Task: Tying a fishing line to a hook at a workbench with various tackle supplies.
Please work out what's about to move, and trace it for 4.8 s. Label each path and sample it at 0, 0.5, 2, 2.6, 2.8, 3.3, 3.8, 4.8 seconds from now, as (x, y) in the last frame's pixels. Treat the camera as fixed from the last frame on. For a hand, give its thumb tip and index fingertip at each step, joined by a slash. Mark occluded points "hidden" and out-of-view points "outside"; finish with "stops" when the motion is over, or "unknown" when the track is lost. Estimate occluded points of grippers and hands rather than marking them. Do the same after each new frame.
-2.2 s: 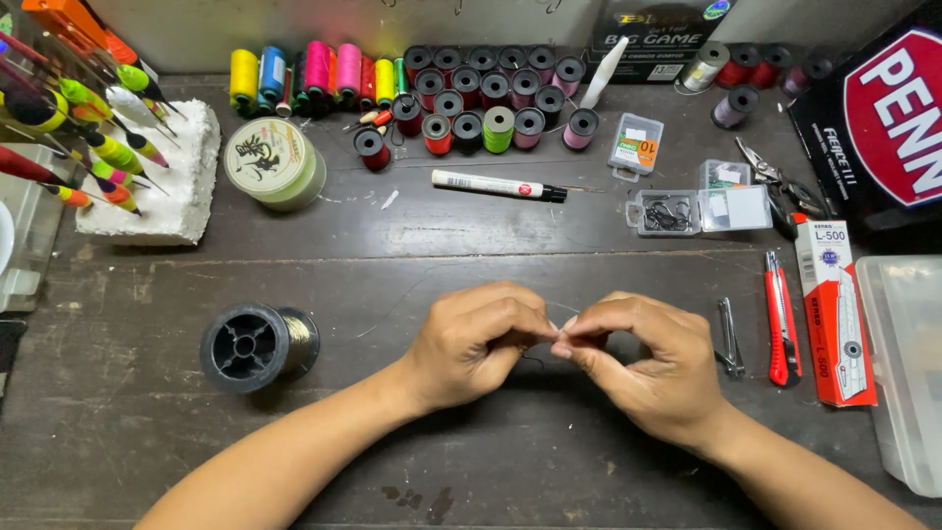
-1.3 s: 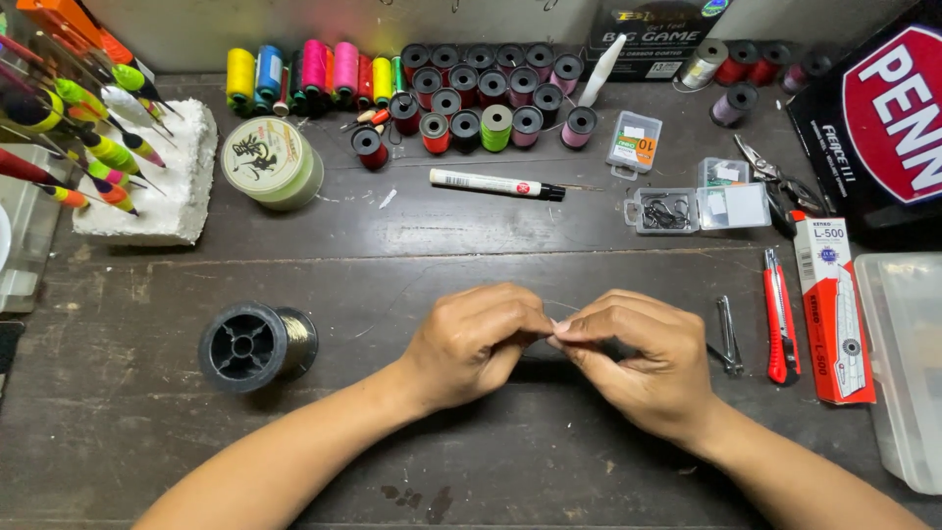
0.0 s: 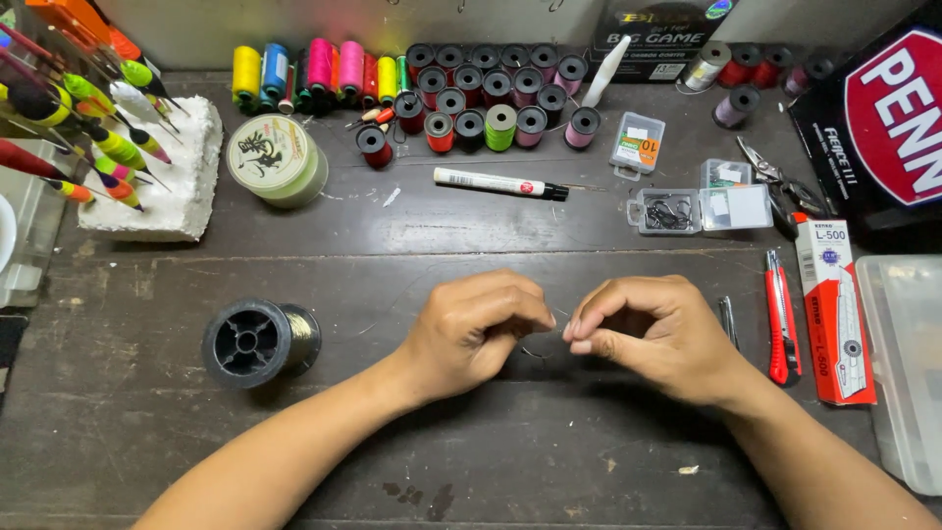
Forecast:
thin clear fishing line: (562, 315) (546, 320) (549, 332) (553, 340) (554, 337) (554, 311) hidden hidden
left hand: (530, 310)/(550, 327) (527, 301)/(539, 319) (544, 315)/(541, 323) stops
right hand: (570, 344)/(581, 338) (590, 307)/(594, 267) (556, 349)/(579, 317) (554, 350)/(587, 322) (559, 342)/(591, 322) (551, 330)/(564, 310) (562, 327)/(540, 332) (785, 261)/(787, 255)

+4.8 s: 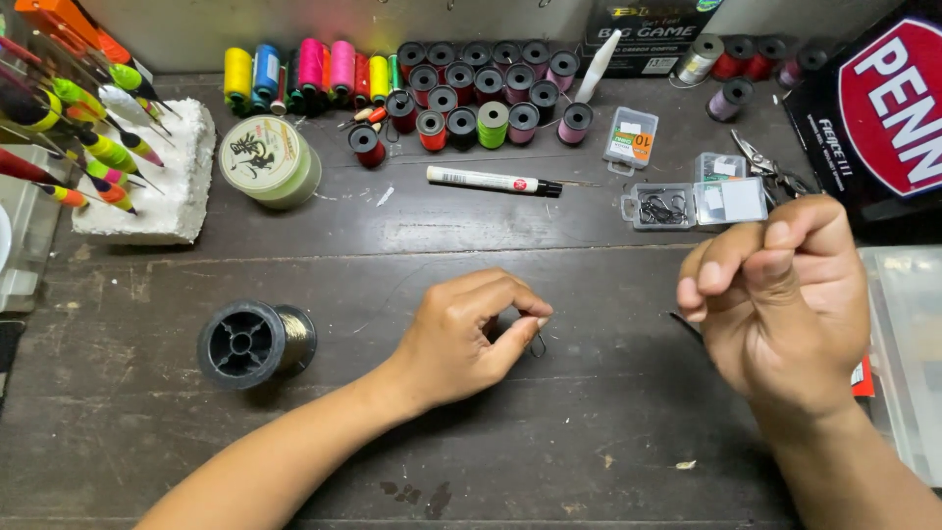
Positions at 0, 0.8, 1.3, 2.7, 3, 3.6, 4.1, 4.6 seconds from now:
small black fishing hook: (537, 344) (538, 347) (550, 317) hidden hidden hidden (688, 273) hidden
thin clear fishing line: hidden hidden (545, 307) (573, 299) (577, 297) (578, 288) (579, 259) (562, 260)
left hand: (535, 316)/(540, 316) (542, 319)/(543, 322) (535, 301)/(534, 302) (539, 307)/(541, 306) (537, 304)/(551, 302) (527, 293)/(552, 287) (456, 270)/(484, 267) (428, 266)/(456, 269)
right hand: (773, 255)/(776, 249) (741, 228)/(753, 221) (544, 336)/(537, 292) (606, 291)/(609, 294) (612, 286)/(614, 293) (627, 274)/(630, 278) (679, 246)/(676, 253) (672, 248)/(670, 262)

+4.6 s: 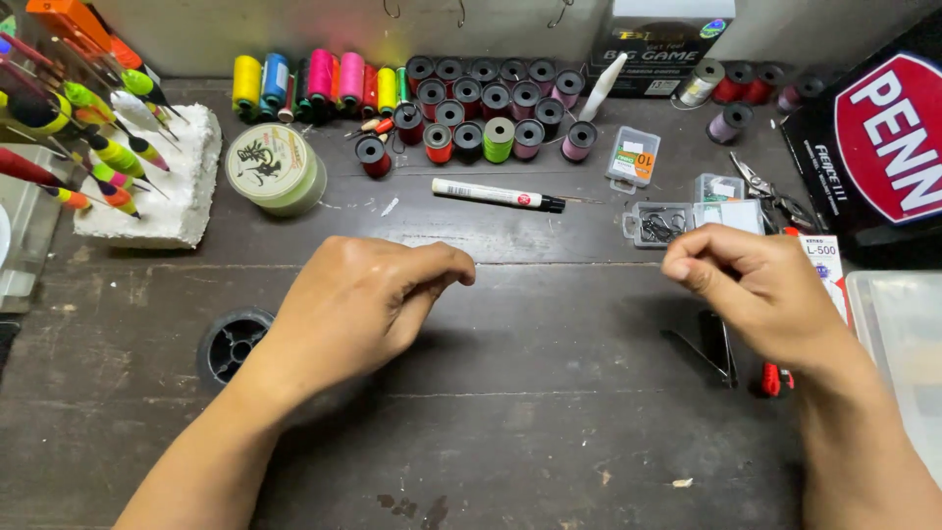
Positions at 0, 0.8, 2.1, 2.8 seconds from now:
thin clear fishing line: (568, 274) (571, 307) (539, 309) hidden
left hand: (437, 277)/(465, 281) (478, 302)/(466, 303) (532, 326)/(537, 321) (535, 343)/(533, 341)
right hand: (675, 265)/(672, 278) (586, 326)/(589, 338) (537, 341)/(538, 341) (539, 339)/(537, 335)

